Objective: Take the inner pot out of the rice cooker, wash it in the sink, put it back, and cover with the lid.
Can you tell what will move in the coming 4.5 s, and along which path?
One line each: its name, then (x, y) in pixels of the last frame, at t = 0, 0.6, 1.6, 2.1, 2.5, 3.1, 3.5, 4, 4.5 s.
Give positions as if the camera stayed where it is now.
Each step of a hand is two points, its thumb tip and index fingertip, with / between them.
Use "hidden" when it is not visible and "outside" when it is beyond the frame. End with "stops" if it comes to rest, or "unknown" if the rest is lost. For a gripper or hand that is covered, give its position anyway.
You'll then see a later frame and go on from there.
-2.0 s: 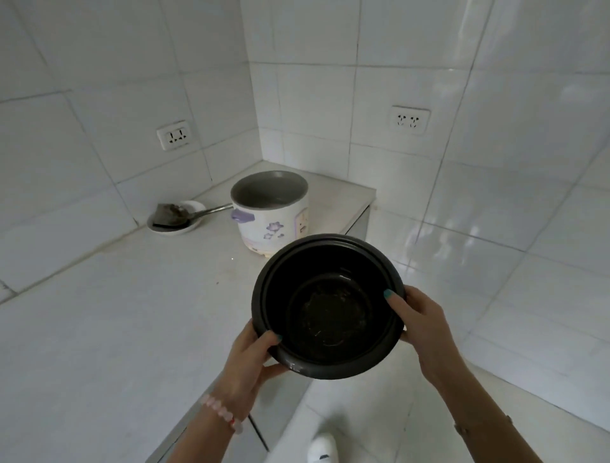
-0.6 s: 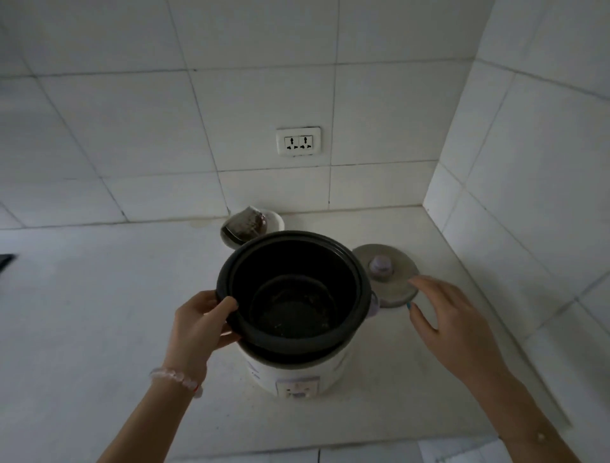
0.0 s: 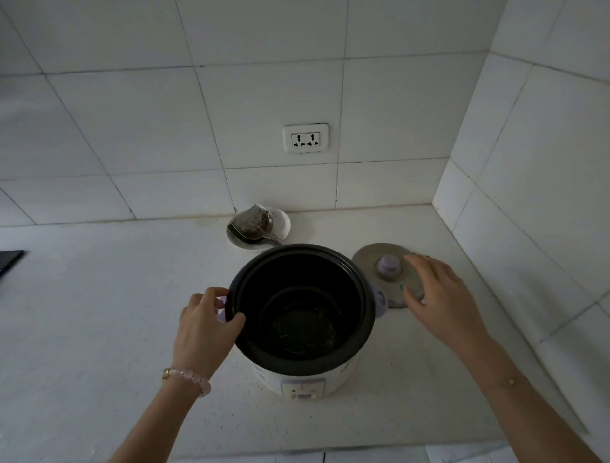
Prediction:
metal lid with purple knob: (389, 274) (385, 273) (388, 222) (289, 273) (287, 294) (298, 297) stops
left hand: (240, 310)/(228, 289) (228, 286)/(222, 277) (199, 294)/(193, 284) (201, 311)/(213, 300) (213, 310)/(222, 302) (219, 311)/(223, 303) stops
right hand: (405, 292)/(409, 260) (384, 260)/(383, 241) (390, 207)/(391, 196) (289, 252)/(272, 232) (284, 271)/(268, 253) (295, 276)/(275, 260) (294, 281)/(275, 259) (365, 251)/(364, 243) (372, 289)/(369, 299)

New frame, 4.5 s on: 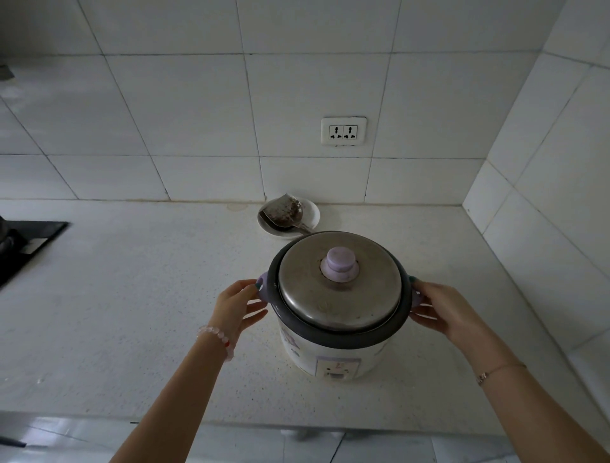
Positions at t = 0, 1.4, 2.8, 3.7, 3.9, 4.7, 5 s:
black inner pot: (339, 299) (276, 315) outside outside outside (36, 222) (34, 222)
metal lid with purple knob: (339, 279) (269, 288) outside outside outside (44, 209) (42, 209)
white rice cooker with purple handles: (335, 339) (291, 374) outside outside outside (26, 251) (25, 251)
left hand: (260, 285)/(265, 283) (164, 331)/(178, 333) outside outside outside outside/(3, 213) outside/(3, 214)
right hand: (407, 279)/(403, 289) (355, 260)/(363, 282) outside (15, 252)/outside (42, 242)/(23, 239) (90, 215)/(72, 215) (83, 212)/(77, 213)

